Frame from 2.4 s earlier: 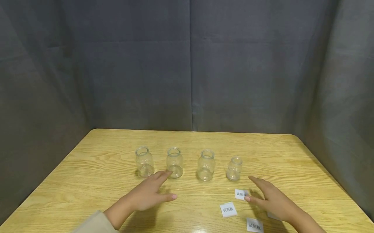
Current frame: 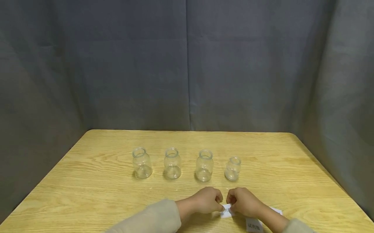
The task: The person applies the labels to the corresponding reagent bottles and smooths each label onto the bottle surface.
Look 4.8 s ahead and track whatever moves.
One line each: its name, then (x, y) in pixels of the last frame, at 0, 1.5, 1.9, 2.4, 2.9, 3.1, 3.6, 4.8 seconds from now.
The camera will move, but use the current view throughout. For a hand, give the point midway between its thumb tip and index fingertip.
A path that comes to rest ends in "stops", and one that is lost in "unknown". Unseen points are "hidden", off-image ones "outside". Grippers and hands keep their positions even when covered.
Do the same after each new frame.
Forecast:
white printed label: (227, 210) (223, 186) (222, 186) (221, 194) (218, 192) (217, 192) (214, 184) (213, 182)
left hand: (221, 201) (215, 175) (214, 177) (212, 185) (209, 184) (209, 184) (207, 176) (212, 177)
right hand: (228, 203) (223, 179) (222, 179) (220, 185) (217, 183) (216, 184) (218, 178) (211, 181)

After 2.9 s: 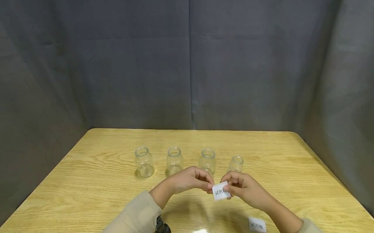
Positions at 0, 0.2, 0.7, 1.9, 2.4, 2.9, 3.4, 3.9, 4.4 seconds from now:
white printed label: (221, 191) (220, 191) (217, 183) (216, 182) (219, 185) (222, 190) (225, 190) (227, 184) (229, 187)
blank label backing paper: hidden hidden hidden hidden (215, 185) (215, 188) (215, 189) (212, 187) (212, 199)
left hand: (212, 183) (212, 183) (210, 176) (215, 176) (214, 176) (211, 179) (210, 181) (207, 180) (209, 192)
right hand: (220, 182) (220, 183) (221, 177) (214, 181) (217, 178) (221, 184) (224, 182) (228, 179) (228, 180)

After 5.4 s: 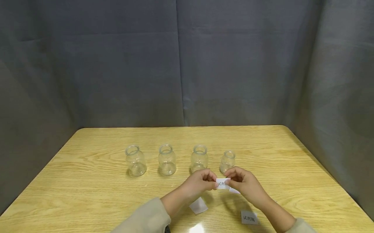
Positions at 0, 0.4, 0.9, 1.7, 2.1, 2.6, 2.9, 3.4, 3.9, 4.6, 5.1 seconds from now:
white printed label: (223, 184) (228, 178) (230, 174) (230, 171) stops
left hand: (217, 180) (221, 174) (223, 171) (224, 167) (225, 167) (225, 166) (225, 166) (226, 163) (226, 165) stops
right hand: (223, 176) (229, 172) (232, 171) (233, 167) (233, 167) (234, 167) (234, 163) (234, 164) (234, 165) stops

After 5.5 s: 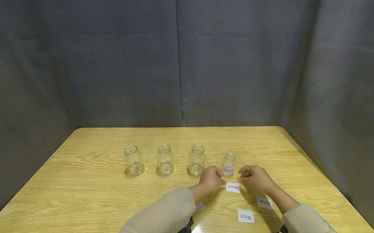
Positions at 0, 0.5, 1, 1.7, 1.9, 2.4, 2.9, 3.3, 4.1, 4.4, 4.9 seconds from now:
white printed label: (233, 187) (233, 187) (233, 187) (231, 184) (227, 183) (220, 180) (213, 185) (211, 186) (206, 180) (203, 176) (203, 179)
left hand: (222, 178) (223, 180) (224, 178) (224, 177) (221, 175) (213, 173) (205, 178) (203, 179) (197, 176) (197, 172) (202, 173)
right hand: (237, 173) (233, 181) (233, 185) (231, 180) (228, 177) (218, 174) (211, 177) (209, 178) (207, 175) (207, 175) (202, 177)

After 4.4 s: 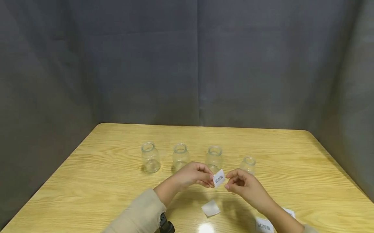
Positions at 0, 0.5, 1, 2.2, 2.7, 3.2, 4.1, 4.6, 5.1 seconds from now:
white printed label: (219, 179) (219, 182) (222, 186) (220, 190) (220, 193) (216, 193) (214, 183) (213, 176) (215, 173)
blank label backing paper: hidden hidden (220, 186) (209, 186) (202, 193) (189, 202) (189, 207) stops
left hand: (213, 174) (218, 176) (218, 179) (206, 177) (201, 184) (190, 191) (208, 177) (208, 171) (209, 169)
right hand: (224, 178) (218, 180) (220, 180) (222, 183) (221, 185) (215, 185) (215, 177) (218, 173) (219, 170)

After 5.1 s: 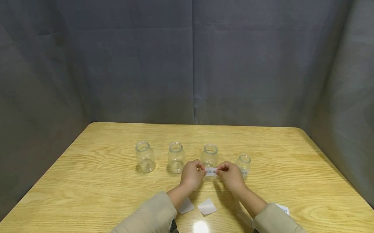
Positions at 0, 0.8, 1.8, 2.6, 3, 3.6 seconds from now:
left hand: (205, 168) (204, 165) (204, 159) (204, 160) (204, 160) (201, 163)
right hand: (215, 168) (214, 166) (214, 160) (214, 162) (214, 162) (218, 163)

